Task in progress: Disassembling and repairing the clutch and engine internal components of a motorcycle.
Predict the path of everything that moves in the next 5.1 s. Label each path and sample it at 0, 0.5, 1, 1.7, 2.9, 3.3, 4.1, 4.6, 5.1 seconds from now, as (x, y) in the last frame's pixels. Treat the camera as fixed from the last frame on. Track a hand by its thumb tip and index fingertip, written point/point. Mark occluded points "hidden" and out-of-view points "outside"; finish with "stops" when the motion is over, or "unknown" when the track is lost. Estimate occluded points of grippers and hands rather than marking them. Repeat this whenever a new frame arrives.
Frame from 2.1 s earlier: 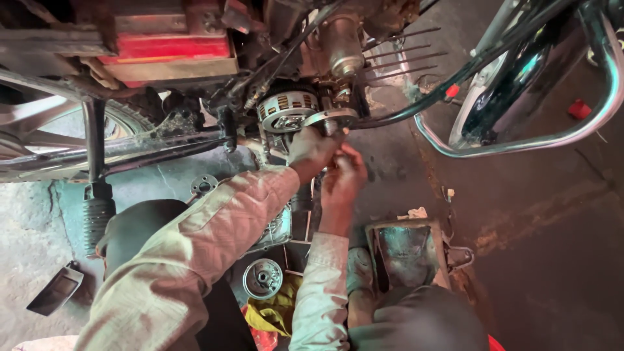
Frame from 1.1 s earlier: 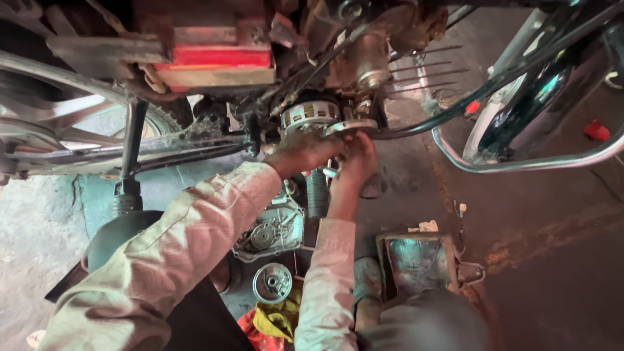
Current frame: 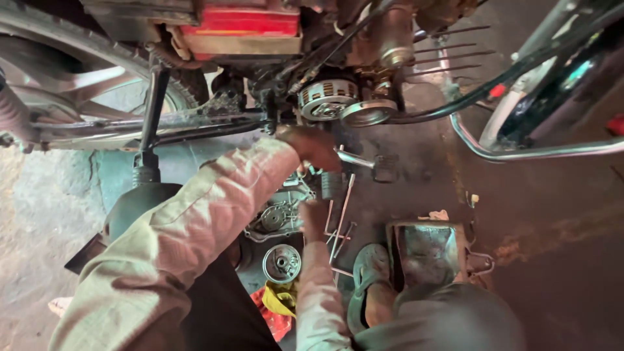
round metal oil filter rotor: (369, 113) (369, 113) (380, 118) (383, 114) (368, 147) (312, 177) (291, 208) (298, 212) (298, 212)
short steel socket: hidden (346, 222) (362, 241) stops
left hand: (338, 172)/(326, 166) (371, 212)/(356, 198) (354, 117)/(361, 106) (368, 111)/(371, 97) (360, 145)/(366, 127) (338, 138)/(321, 128) (347, 108)/(335, 107) (340, 92)/(314, 108) (330, 89)/(318, 126)
right hand: (301, 200)/(301, 201) (357, 205)/(341, 206) (394, 209)/(398, 206) (372, 121)/(384, 107) (375, 150)/(390, 120) (308, 175)/(319, 148) (300, 201)/(304, 187) (297, 203)/(289, 190) (366, 100)/(354, 104)

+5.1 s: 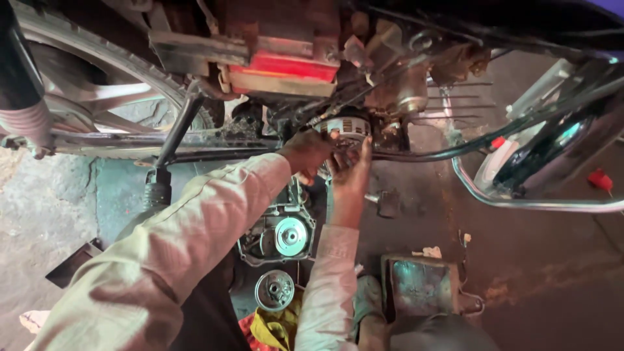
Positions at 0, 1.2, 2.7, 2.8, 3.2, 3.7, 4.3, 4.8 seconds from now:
T-handle socket wrench: (328, 243) (328, 243) (328, 243) (328, 243) (333, 239) (345, 226) (399, 255) (398, 212)
left hand: (338, 130)/(322, 161) (326, 140)/(331, 131) (338, 145)/(350, 136) (339, 146)/(351, 135) (336, 138)/(346, 127) (335, 133)/(343, 128) (376, 217)/(370, 193) (427, 213)/(404, 244)
right hand: (368, 142)/(355, 143) (384, 184)/(381, 180) (323, 239)/(325, 241) (325, 237)/(328, 238) (333, 246)/(334, 251) (346, 244)/(345, 244) (377, 253)/(382, 251) (407, 261)/(393, 256)

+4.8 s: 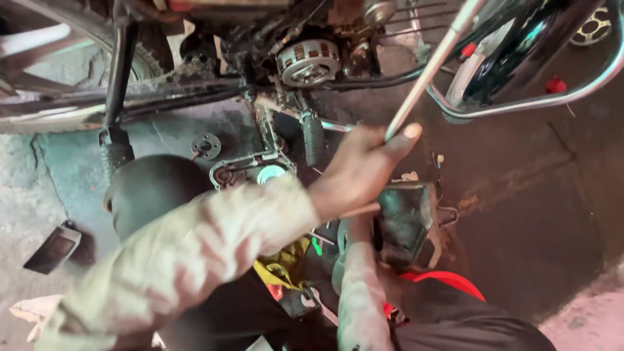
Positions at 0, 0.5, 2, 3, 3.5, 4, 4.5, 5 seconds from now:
T-handle socket wrench: (405, 109) (383, 74) (367, 111) (366, 110) (341, 116) (321, 160) (331, 167) (326, 167)
left hand: (415, 133)/(393, 170) (382, 112)/(359, 157) (371, 132)/(362, 146) (377, 132)/(370, 143) (357, 142)/(354, 139) (334, 161)/(335, 152) (340, 163)/(340, 155) (339, 161)/(339, 166)
right hand: (390, 193)/(376, 190) (335, 206)/(343, 210) (384, 31)/(377, 36) (343, 42)/(350, 44) (386, 141)/(377, 140) (314, 257)/(337, 215) (338, 234)/(346, 217) (347, 225)/(343, 216)

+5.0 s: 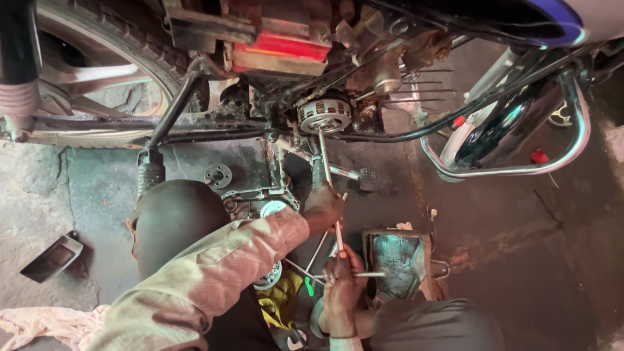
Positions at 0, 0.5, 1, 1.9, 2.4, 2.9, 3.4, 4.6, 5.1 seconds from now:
T-handle socket wrench: (331, 197) (332, 197) (330, 195) (341, 199) (340, 195) (341, 193) (341, 188) (336, 188) (340, 193)
left hand: (341, 195)/(340, 200) (339, 197)/(335, 201) (337, 197)/(329, 199) (344, 205)/(337, 187) (340, 192)/(335, 190) (348, 189)/(340, 186) (332, 136)/(326, 142) (326, 134)/(318, 90) (325, 145)/(298, 106)
right hand: (342, 254)/(340, 246) (343, 251)/(335, 242) (339, 246)/(332, 239) (351, 277)/(355, 264) (351, 250)/(339, 245) (342, 247)/(333, 244) (343, 248)/(334, 241) (334, 254)/(328, 250) (359, 263)/(359, 235)

